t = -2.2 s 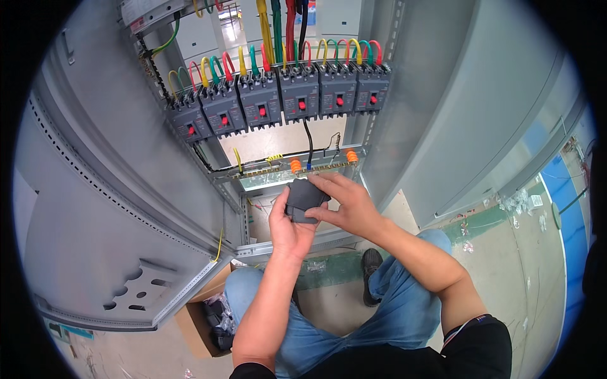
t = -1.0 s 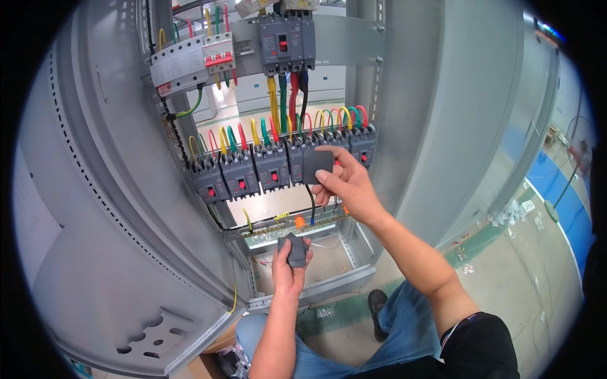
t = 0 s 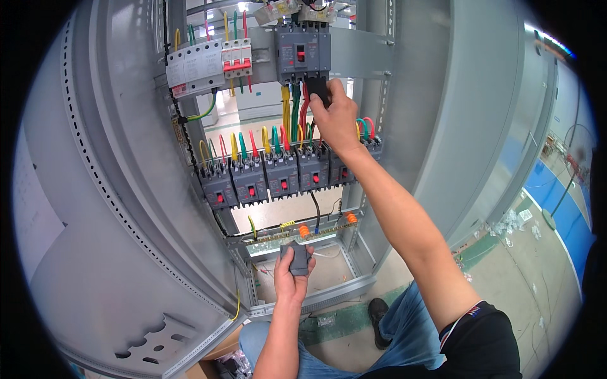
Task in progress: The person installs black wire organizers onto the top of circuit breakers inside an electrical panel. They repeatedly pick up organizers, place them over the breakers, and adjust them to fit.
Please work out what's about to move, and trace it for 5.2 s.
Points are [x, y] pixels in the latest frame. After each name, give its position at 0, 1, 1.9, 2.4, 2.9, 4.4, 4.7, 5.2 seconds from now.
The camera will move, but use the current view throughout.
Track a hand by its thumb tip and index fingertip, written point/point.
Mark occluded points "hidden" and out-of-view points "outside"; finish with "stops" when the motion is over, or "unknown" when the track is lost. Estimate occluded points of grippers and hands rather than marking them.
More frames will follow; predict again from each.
stack of black organizer plates: [297, 259] [300, 260] [306, 260] [307, 259] [308, 259] [314, 261] [313, 260] [306, 260]
black organizer plate: [318, 92] [304, 93] [304, 93] [304, 93] [304, 93] hidden hidden hidden
left hand: [289, 249]/[293, 245] [291, 250]/[295, 246] [297, 250]/[301, 244] [299, 249]/[303, 244] [301, 249]/[305, 244] [305, 250]/[313, 240] [311, 249]/[310, 242] [311, 253]/[304, 243]
right hand: [316, 95]/[324, 90] [309, 56]/[331, 30] [275, 48]/[289, 22] [311, 34]/[327, 1] [301, 51]/[315, 18] [326, 258]/[324, 239] [331, 238]/[333, 241] [324, 247]/[318, 239]

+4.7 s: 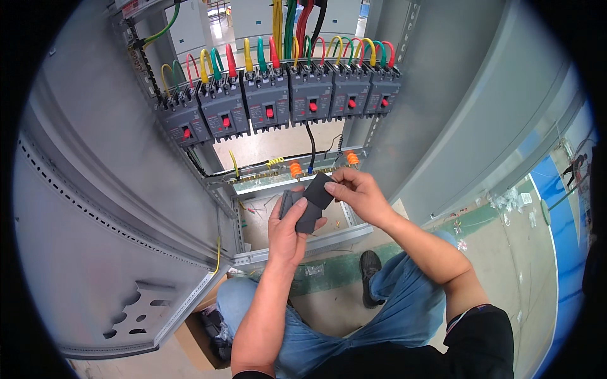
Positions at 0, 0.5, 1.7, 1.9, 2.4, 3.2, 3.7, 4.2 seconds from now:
stack of black organizer plates: [303, 212] [294, 212] [271, 201] [269, 203] [270, 204] [290, 199] [296, 204] [295, 213]
black organizer plate: [320, 190] [311, 198] [305, 13] outside outside hidden hidden hidden
left hand: [300, 198]/[301, 188] [301, 204]/[293, 188] [284, 196]/[274, 184] [283, 198]/[272, 186] [284, 200]/[275, 188] [304, 197]/[294, 185] [309, 202]/[301, 189] [290, 199]/[294, 190]
right hand: [327, 185]/[329, 189] [317, 197]/[311, 185] [301, 12]/[308, 13] outside outside outside outside [196, 69]/[194, 21]

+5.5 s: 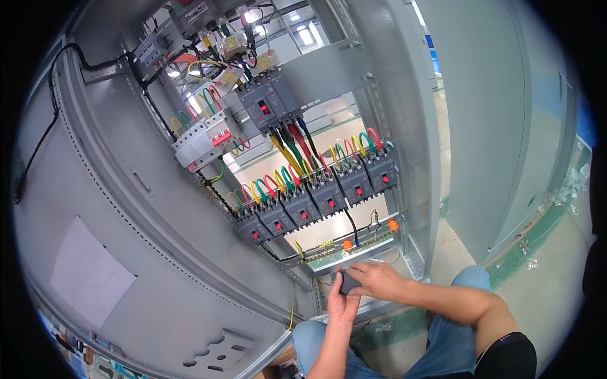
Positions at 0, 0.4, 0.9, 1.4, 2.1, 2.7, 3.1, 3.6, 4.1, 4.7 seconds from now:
stack of black organizer plates: [346, 281] [356, 283] [327, 281] [289, 219] [234, 66] [235, 61] [228, 48] [234, 46] [231, 43] hidden
black organizer plate: hidden [363, 275] [380, 239] [384, 236] [411, 261] [403, 255] [347, 147] [279, 62] [267, 50] [272, 57]
left hand: [336, 274]/[341, 266] [344, 272]/[351, 266] [323, 272]/[318, 261] [299, 209]/[293, 196] [255, 77]/[248, 63] [251, 71]/[248, 57] [251, 55]/[240, 42] [252, 56]/[243, 44] [251, 52]/[240, 41] [248, 52]/[241, 45]
right hand: [355, 293]/[352, 273] [366, 284]/[368, 267] [386, 240]/[377, 237] [386, 240]/[381, 228] [415, 268]/[413, 259] [404, 255]/[404, 254] [350, 141]/[361, 142] [273, 58]/[280, 53] [259, 55]/[267, 50] [259, 76]/[280, 69]

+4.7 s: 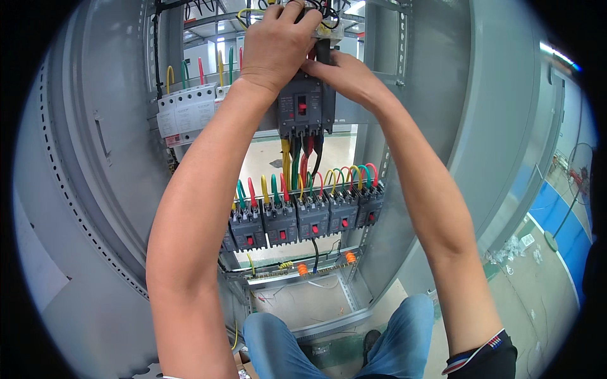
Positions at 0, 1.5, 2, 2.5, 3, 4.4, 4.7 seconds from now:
stack of black organizer plates: hidden [295, 16] [293, 18] [283, 17] [292, 21] [292, 199] [303, 198]
black organizer plate: [323, 52] hidden [321, 50] [311, 51] hidden hidden hidden
left hand: [312, 32]/[313, 21] [307, 36]/[307, 20] [311, 38]/[308, 23] [308, 37]/[304, 20] [308, 37]/[306, 22] [301, 174]/[299, 175] [312, 171]/[313, 172]
right hand: [304, 64]/[318, 67] outside [325, 61]/[330, 60] [310, 64]/[313, 65] [335, 93]/[343, 73] [343, 170]/[341, 172] [342, 166]/[337, 156]

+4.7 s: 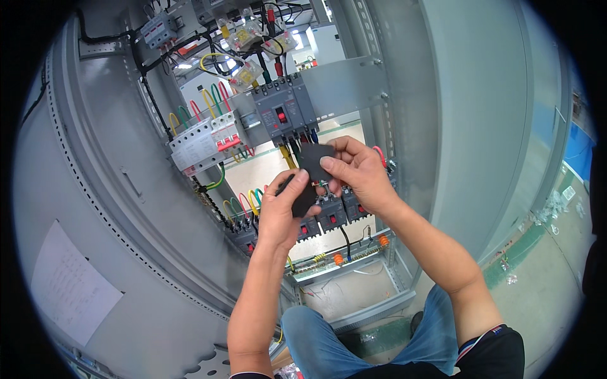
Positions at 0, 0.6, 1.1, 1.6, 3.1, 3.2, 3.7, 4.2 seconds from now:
stack of black organizer plates: [300, 196] [230, 79] [241, 58] [245, 50] hidden hidden hidden [234, 47]
black organizer plate: [316, 162] [287, 75] [281, 69] [281, 71] hidden hidden hidden [275, 70]
left hand: [301, 171]/[306, 171] [258, 84]/[242, 73] [264, 67]/[253, 51] [269, 63]/[256, 44] [262, 60]/[244, 37] [261, 67]/[243, 45] [268, 65]/[244, 41] [262, 76]/[252, 44]
right hand: [325, 161]/[322, 152] [292, 72]/[306, 79] [280, 65]/[293, 69] [280, 65]/[292, 76] [269, 75]/[281, 72] [260, 79]/[272, 74] [271, 80]/[282, 69] [263, 37]/[283, 9]

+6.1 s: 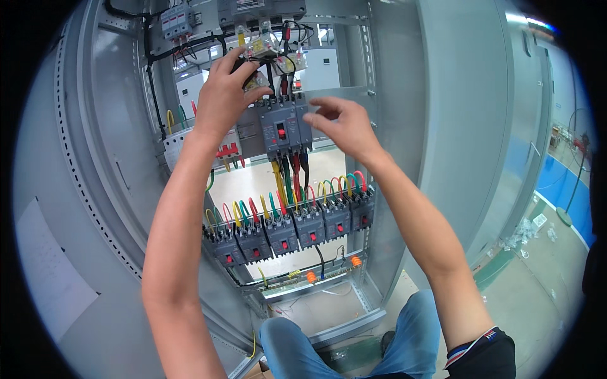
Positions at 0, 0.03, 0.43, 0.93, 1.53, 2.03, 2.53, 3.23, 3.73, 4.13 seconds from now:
stack of black organizer plates: [241, 68] [240, 70] [278, 193] [286, 217] [269, 213] [268, 201] [250, 148] hidden hidden hidden
black organizer plate: hidden hidden hidden [296, 205] [298, 194] [292, 171] [282, 115] [278, 88] stops
left hand: [264, 89]/[255, 64] [264, 89]/[254, 65] [254, 163]/[283, 167] [275, 185]/[297, 186] [281, 191]/[283, 196] [285, 187]/[277, 182] [267, 135]/[257, 128] [244, 88]/[230, 84] [245, 88]/[233, 84] [255, 83]/[234, 81]
right hand: [306, 118]/[312, 104] [307, 126]/[312, 109] [287, 223]/[290, 179] [302, 227]/[303, 192] [302, 211]/[304, 174] [300, 171]/[301, 172] [292, 122]/[299, 131] [282, 88]/[292, 94] [286, 94]/[295, 99] [286, 94]/[296, 100]

